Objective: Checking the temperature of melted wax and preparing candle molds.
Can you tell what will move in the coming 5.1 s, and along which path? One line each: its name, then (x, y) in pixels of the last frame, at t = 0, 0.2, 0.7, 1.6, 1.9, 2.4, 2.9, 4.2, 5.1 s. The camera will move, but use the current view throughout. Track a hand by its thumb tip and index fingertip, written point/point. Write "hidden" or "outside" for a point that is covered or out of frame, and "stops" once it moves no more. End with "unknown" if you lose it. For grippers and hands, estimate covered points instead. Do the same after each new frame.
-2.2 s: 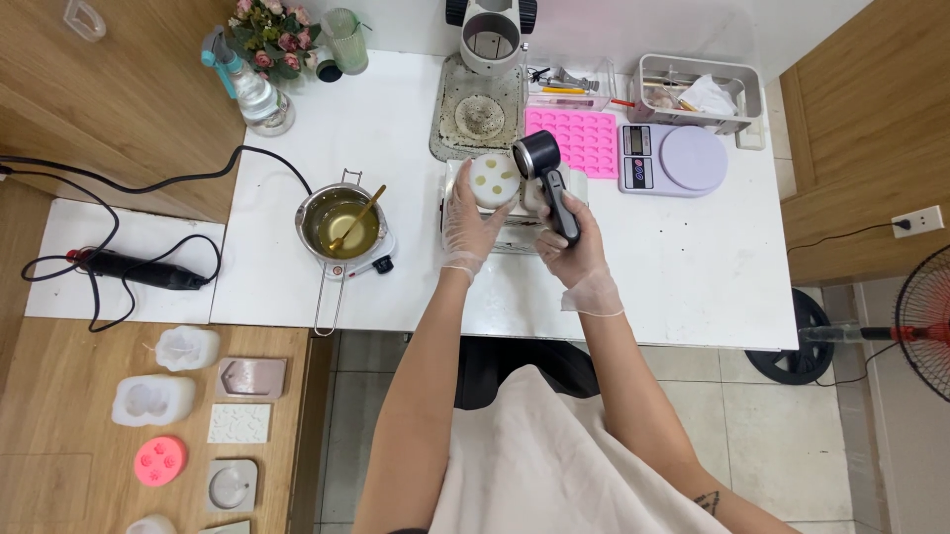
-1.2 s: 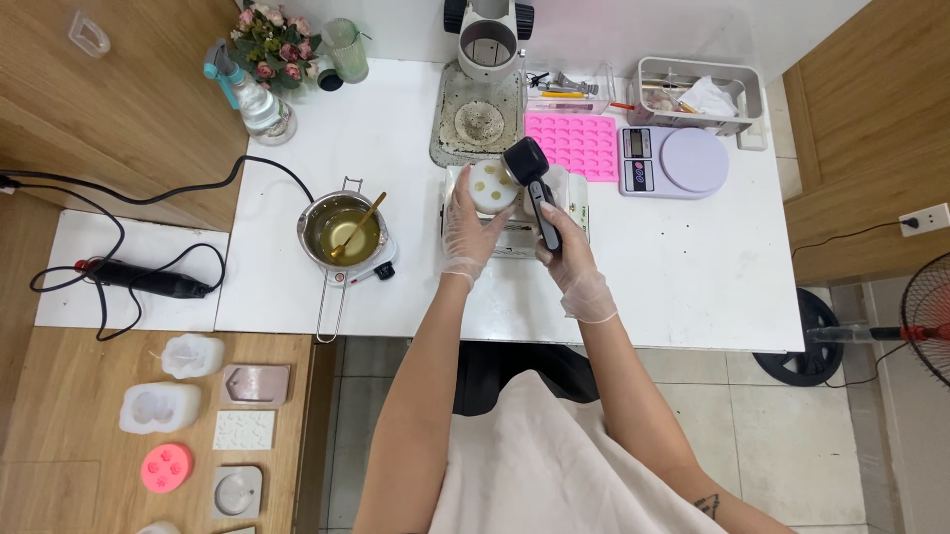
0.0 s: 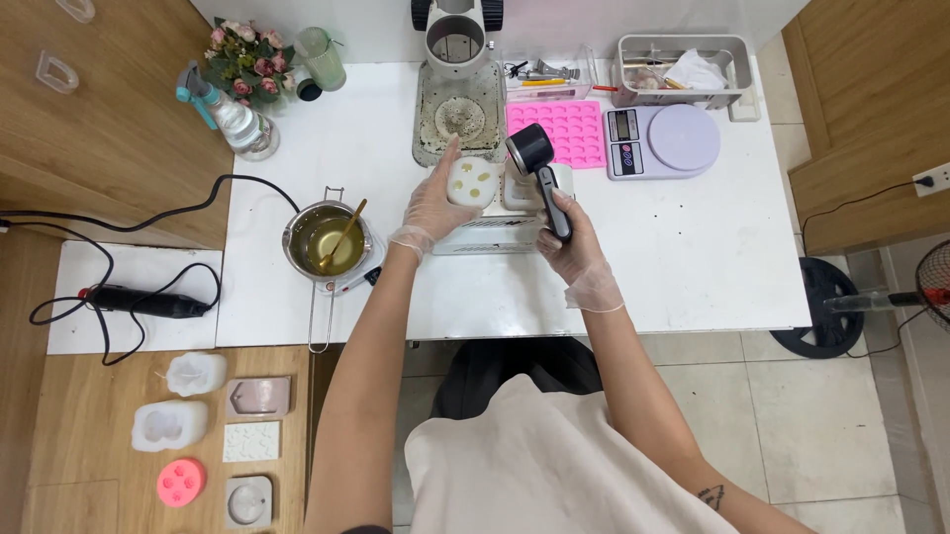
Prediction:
black handheld mini fan: (542, 174) (543, 174) (543, 174) (546, 173) (546, 176) (546, 175) (544, 173) (522, 182) (508, 183)
left hand: (480, 216)/(456, 135) (484, 213)/(453, 139) (485, 210)/(441, 142) (500, 198)/(425, 165) (502, 195)/(424, 171) (492, 220)/(436, 153) (485, 212)/(437, 144) (502, 198)/(434, 156) (499, 196)/(451, 155)
right hand: (558, 186)/(548, 208) (558, 185)/(546, 208) (558, 186)/(546, 208) (561, 192)/(540, 186) (562, 190)/(540, 187) (563, 186)/(544, 199) (562, 184)/(541, 193) (539, 190)/(529, 209) (510, 201)/(512, 207)

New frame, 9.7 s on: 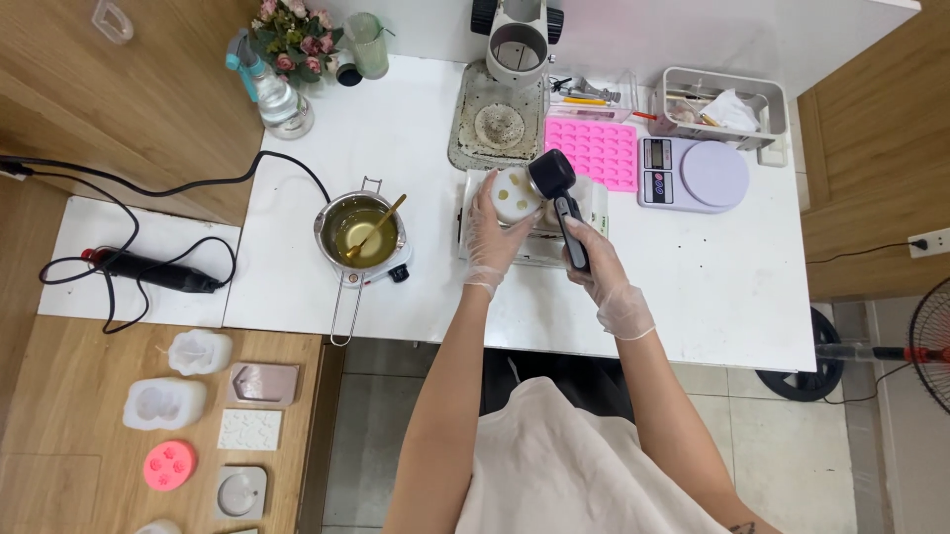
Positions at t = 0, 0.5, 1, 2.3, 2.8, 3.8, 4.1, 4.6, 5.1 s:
right hand: (566, 221)/(567, 231) (567, 221)/(565, 229) (575, 215)/(556, 220) (586, 214)/(551, 212) (591, 210)/(558, 207) (573, 207)/(577, 258) (567, 220)/(567, 240) stops

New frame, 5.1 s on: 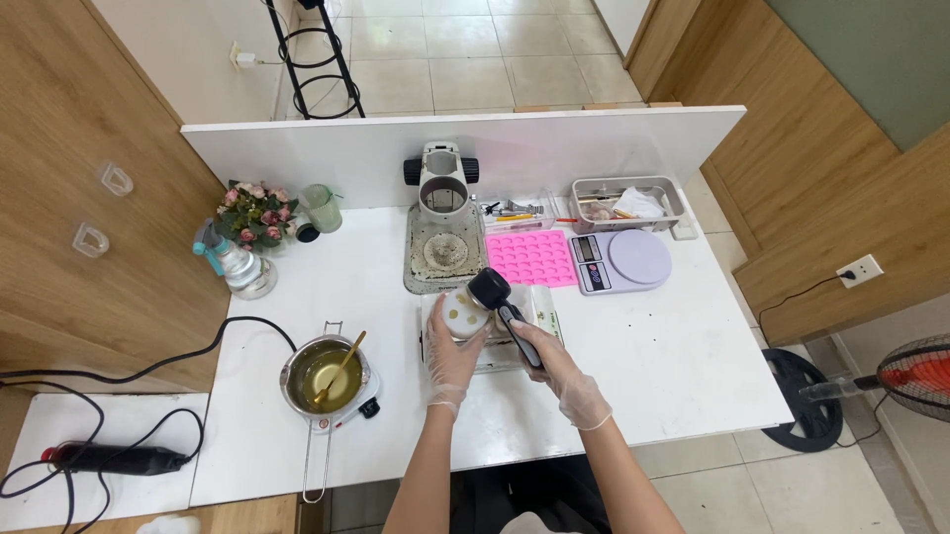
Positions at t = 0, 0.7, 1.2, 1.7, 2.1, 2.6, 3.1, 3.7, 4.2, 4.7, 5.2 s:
black handheld mini fan: (505, 311) (505, 310) (505, 305) (506, 305) (501, 304) (501, 309) (500, 307) (500, 306) (499, 306) (503, 306) (521, 292)
right hand: (512, 324)/(515, 339) (512, 323)/(514, 337) (520, 314)/(512, 336) (520, 317)/(511, 336) (513, 316)/(512, 333) (509, 321)/(509, 331) (510, 322)/(512, 332) (511, 320)/(512, 331) (508, 319)/(512, 333) (512, 308)/(528, 347) (552, 298)/(505, 306)

